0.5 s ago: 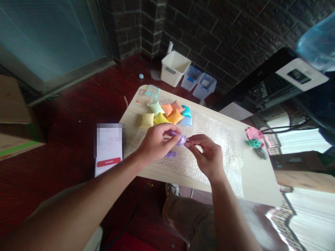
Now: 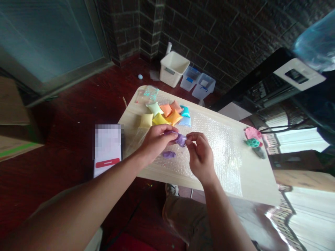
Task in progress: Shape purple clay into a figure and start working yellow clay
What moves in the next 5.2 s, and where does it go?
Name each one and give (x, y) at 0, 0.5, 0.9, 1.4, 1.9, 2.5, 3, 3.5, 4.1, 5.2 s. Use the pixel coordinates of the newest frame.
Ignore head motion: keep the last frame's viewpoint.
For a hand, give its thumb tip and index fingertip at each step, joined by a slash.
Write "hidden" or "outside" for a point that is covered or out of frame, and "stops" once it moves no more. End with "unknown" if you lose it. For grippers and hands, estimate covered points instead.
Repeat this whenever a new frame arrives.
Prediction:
large purple clay lump: (180, 139) (177, 142) (183, 140) (175, 136) (185, 129) (183, 131) (188, 137) (184, 136) (174, 130) (176, 137)
clear plastic clay wrapper: (185, 141) (181, 144) (191, 148) (187, 147) (185, 148) (181, 150) (188, 159) (177, 150) (172, 151) (172, 151)
left hand: (180, 134)/(179, 132) (179, 140)/(180, 138) (182, 138)/(180, 134) (180, 132)/(175, 131) (189, 143)/(186, 144) (185, 141)/(184, 144) (188, 148)/(177, 154) (177, 144)/(176, 148) (174, 140)/(168, 150) (171, 140)/(168, 150)
right hand: (188, 140)/(186, 144) (183, 144)/(184, 148) (193, 136)/(191, 143) (178, 148)/(182, 144) (183, 140)/(186, 149) (183, 141)/(177, 147) (186, 148)/(188, 155) (179, 144)/(180, 146) (173, 139)/(175, 151) (171, 143)/(179, 146)

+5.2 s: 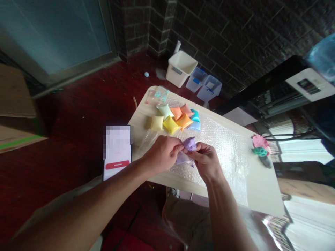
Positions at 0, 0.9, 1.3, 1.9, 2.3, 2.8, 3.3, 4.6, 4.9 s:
large purple clay lump: (189, 144) (190, 133) (191, 135) (221, 143) (217, 155) (217, 152) (202, 155) (241, 171) (244, 183)
small purple clay scrap: (179, 160) (179, 160) (179, 160) (179, 160) (179, 160) (179, 160) (179, 160) hidden (220, 170)
clear plastic clay wrapper: (184, 158) (182, 156) (180, 155) (185, 150) (188, 144) (188, 140) (169, 104) (162, 97) (162, 97)
left hand: (183, 147)/(180, 157) (186, 143)/(186, 150) (188, 148)/(184, 150) (192, 145)/(192, 145) (194, 139)/(193, 137) (193, 140)/(192, 137) (177, 120)/(174, 125) (220, 138)/(215, 144) (215, 154)/(222, 169)
right hand: (184, 150)/(191, 153) (184, 147)/(189, 151) (189, 149)/(185, 145) (218, 145)/(214, 137) (211, 144)/(206, 149) (197, 147)/(198, 151) (205, 135)/(191, 142) (246, 160)/(237, 151) (269, 170)/(232, 168)

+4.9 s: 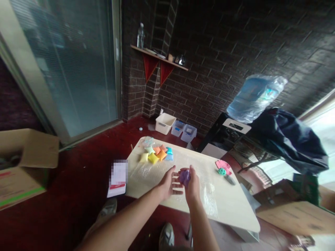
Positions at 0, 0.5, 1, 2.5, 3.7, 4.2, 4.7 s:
large purple clay lump: (185, 177) (168, 163) (168, 169) hidden (177, 169) (163, 165) (167, 169)
left hand: (173, 167)/(179, 175) (167, 157)/(171, 163) (171, 160)/(171, 167) (167, 158)/(172, 166) (177, 169)/(177, 161) unknown
right hand: (189, 165)/(181, 172) (165, 161)/(163, 162) (170, 160)/(166, 165) (163, 167)/(161, 162) (183, 159)/(179, 168) (162, 165)/(161, 161) (170, 164)/(169, 159)

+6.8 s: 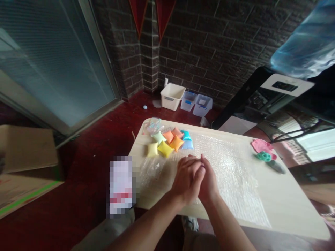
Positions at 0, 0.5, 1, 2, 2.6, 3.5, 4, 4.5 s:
large purple clay lump: hidden (198, 169) (184, 171) hidden (186, 170) (197, 167) (195, 159) (202, 168)
left hand: (202, 165)/(211, 169) (188, 157)/(195, 165) (184, 149)/(187, 165) unknown
right hand: (202, 153)/(189, 159) (188, 159)/(189, 171) (198, 159)/(192, 151) (190, 163)/(187, 169) (200, 156)/(188, 162) (205, 154)/(195, 155) (192, 166)/(196, 155) (201, 174)/(202, 164)

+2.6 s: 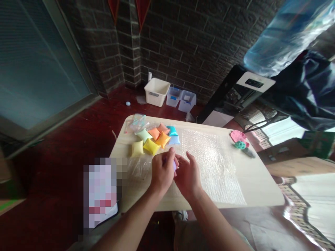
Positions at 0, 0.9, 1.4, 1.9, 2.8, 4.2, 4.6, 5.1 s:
large purple clay lump: (174, 166) (185, 162) (182, 155) (190, 162) (187, 160) (189, 163) (187, 166) (186, 166)
left hand: (177, 150)/(179, 166) (184, 153)/(186, 153) (183, 152)/(180, 149) (192, 162)/(188, 156) (191, 161)/(191, 153) (192, 163)/(191, 160) (190, 166)/(187, 164) (187, 164)/(185, 163)
right hand: (187, 150)/(176, 158) (192, 148)/(182, 150) (180, 162)/(183, 150) (188, 169)/(189, 159) (190, 169)/(188, 158) (187, 171)/(186, 158) (186, 174)/(187, 166) (190, 165)/(190, 163)

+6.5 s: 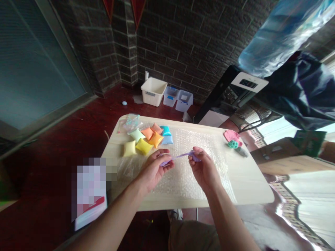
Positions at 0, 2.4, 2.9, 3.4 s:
purple clay portion: (194, 155) (179, 159) stops
right hand: (195, 152)/(196, 150) (156, 162)/(150, 147) (176, 153)/(165, 135) (171, 156)/(156, 138)

